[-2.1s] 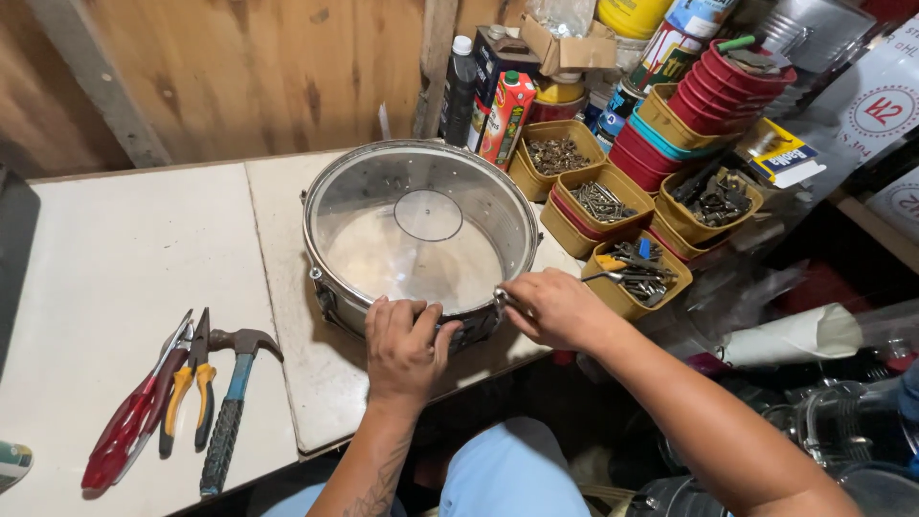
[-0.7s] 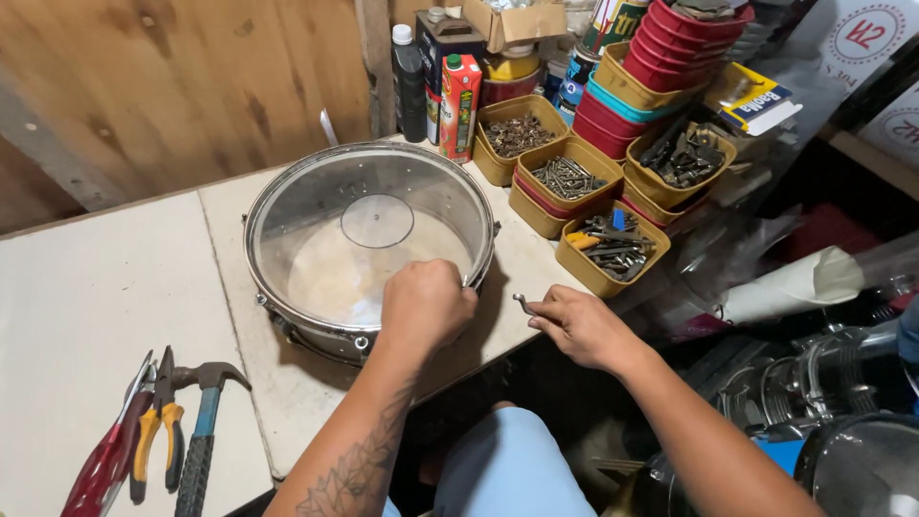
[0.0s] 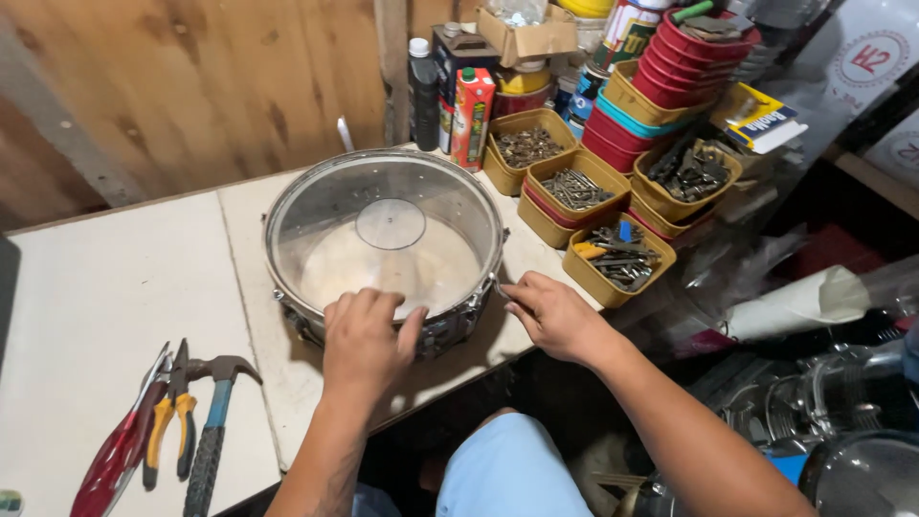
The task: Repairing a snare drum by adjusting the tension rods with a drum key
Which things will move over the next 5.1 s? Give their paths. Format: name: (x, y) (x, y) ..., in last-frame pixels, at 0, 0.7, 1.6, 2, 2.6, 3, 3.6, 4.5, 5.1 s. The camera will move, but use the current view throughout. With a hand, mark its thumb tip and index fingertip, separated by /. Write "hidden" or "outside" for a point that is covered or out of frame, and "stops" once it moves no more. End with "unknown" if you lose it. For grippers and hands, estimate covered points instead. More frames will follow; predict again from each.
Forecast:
snare drum with clear head: (385, 244) (358, 255) (355, 259) (356, 258) (380, 257) (385, 256) (358, 254) (366, 239) (364, 243)
metal offset wrench: (511, 296) (494, 318) (509, 336) (433, 358) (551, 248) (573, 273) (508, 229) (482, 273) (528, 266)
left hand: (420, 313)/(402, 301) (396, 333)/(385, 326) (406, 356)/(357, 347) (416, 360)/(376, 356) (433, 346)/(399, 354) (445, 338)/(411, 348) (461, 336)/(439, 315) (399, 327)/(378, 302) (399, 328)/(378, 305)
right hand: (506, 306)/(499, 295) (490, 337)/(484, 316) (554, 442)/(504, 413) (449, 364)/(442, 354) (543, 199)/(543, 196) (599, 263)/(631, 286) (490, 235)/(514, 243) (475, 284)/(470, 265) (542, 269)/(546, 252)

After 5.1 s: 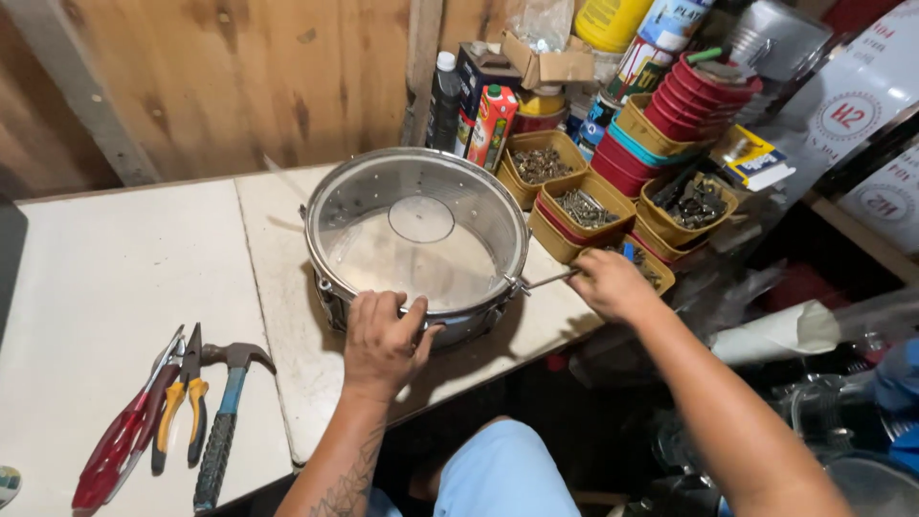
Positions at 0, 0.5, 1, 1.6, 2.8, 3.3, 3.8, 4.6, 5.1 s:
metal offset wrench: (553, 279) (551, 338) (414, 262) (558, 268) (547, 251) (541, 262) (536, 271) (529, 259) (527, 263)
left hand: (442, 325)/(423, 302) (443, 318)/(425, 298) (442, 320)/(427, 303) (450, 324)/(433, 301) (510, 315)/(492, 294) (414, 317)/(399, 299) (466, 317)/(445, 304) stops
right hand: (567, 282)/(570, 267) (572, 403)/(562, 379) (413, 286)/(411, 258) (588, 225)/(603, 236) (544, 251)/(550, 267) (532, 267)/(532, 261) (523, 271)/(524, 264) (528, 271)/(517, 257) (523, 275)/(512, 259)

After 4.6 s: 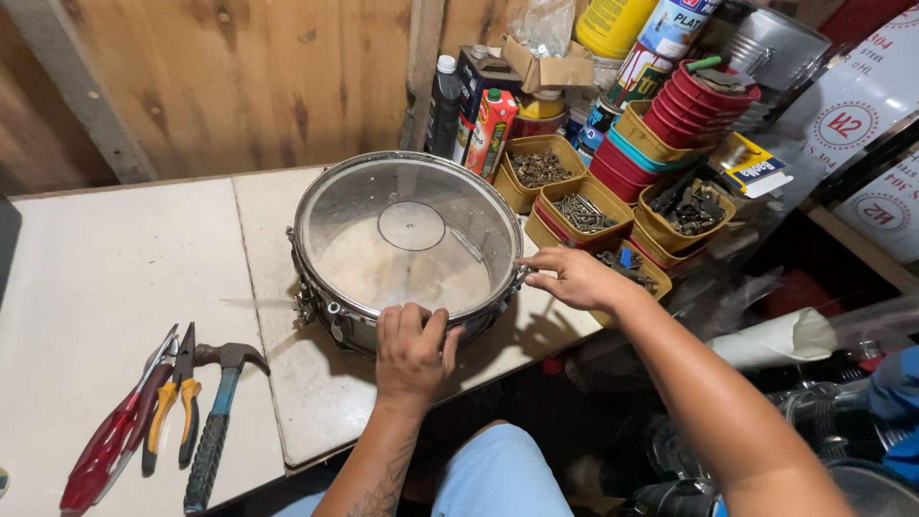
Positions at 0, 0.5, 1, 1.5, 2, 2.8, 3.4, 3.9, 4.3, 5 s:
metal offset wrench: (528, 266) (526, 269) (538, 253) (546, 246) (558, 283) (505, 210) (570, 272) (535, 252) (544, 240) (514, 261)
left hand: (462, 326)/(442, 312) (463, 326)/(442, 312) (478, 330)/(457, 321) (453, 344)/(428, 346) (458, 327)/(429, 342) (455, 327)/(428, 344) (458, 326)/(434, 344) (460, 327)/(436, 342) (472, 311)/(450, 327) (424, 322)/(406, 308)
right hand: (526, 277)/(516, 263) (522, 282)/(511, 265) (537, 254)/(540, 245) (550, 244)/(538, 226) (583, 336)/(568, 304) (471, 173)/(478, 163) (609, 279)/(640, 308) (519, 252)/(544, 261) (531, 248)/(544, 251) (500, 266)/(504, 257)

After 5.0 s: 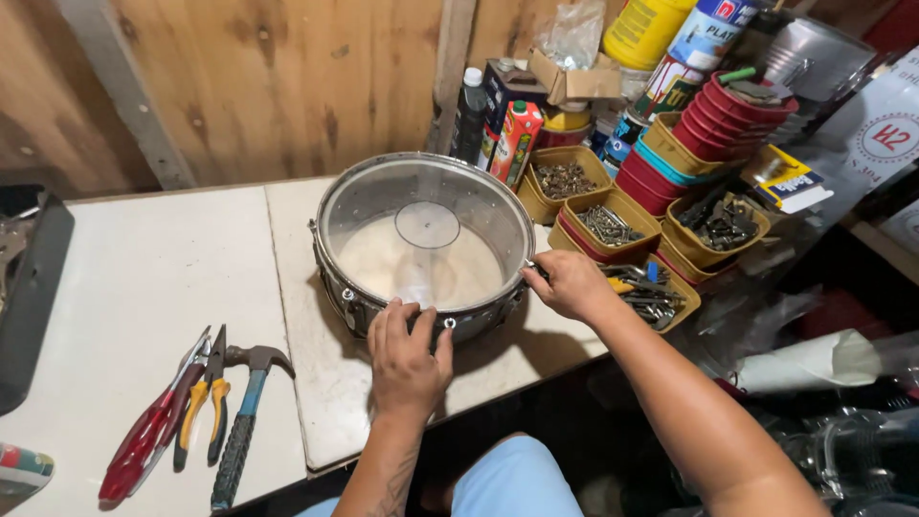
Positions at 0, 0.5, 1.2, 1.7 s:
snare drum with clear head: (425, 243) (423, 240) (431, 267) (431, 259)
metal offset wrench: (538, 269) (532, 266) (584, 279) (592, 312)
left hand: (448, 326)/(431, 312) (449, 323)/(432, 311) (478, 345)/(450, 352) (485, 338)/(458, 349)
right hand: (525, 273)/(529, 264) (524, 273)/(518, 257) (610, 277)/(616, 261) (626, 377)/(624, 344)

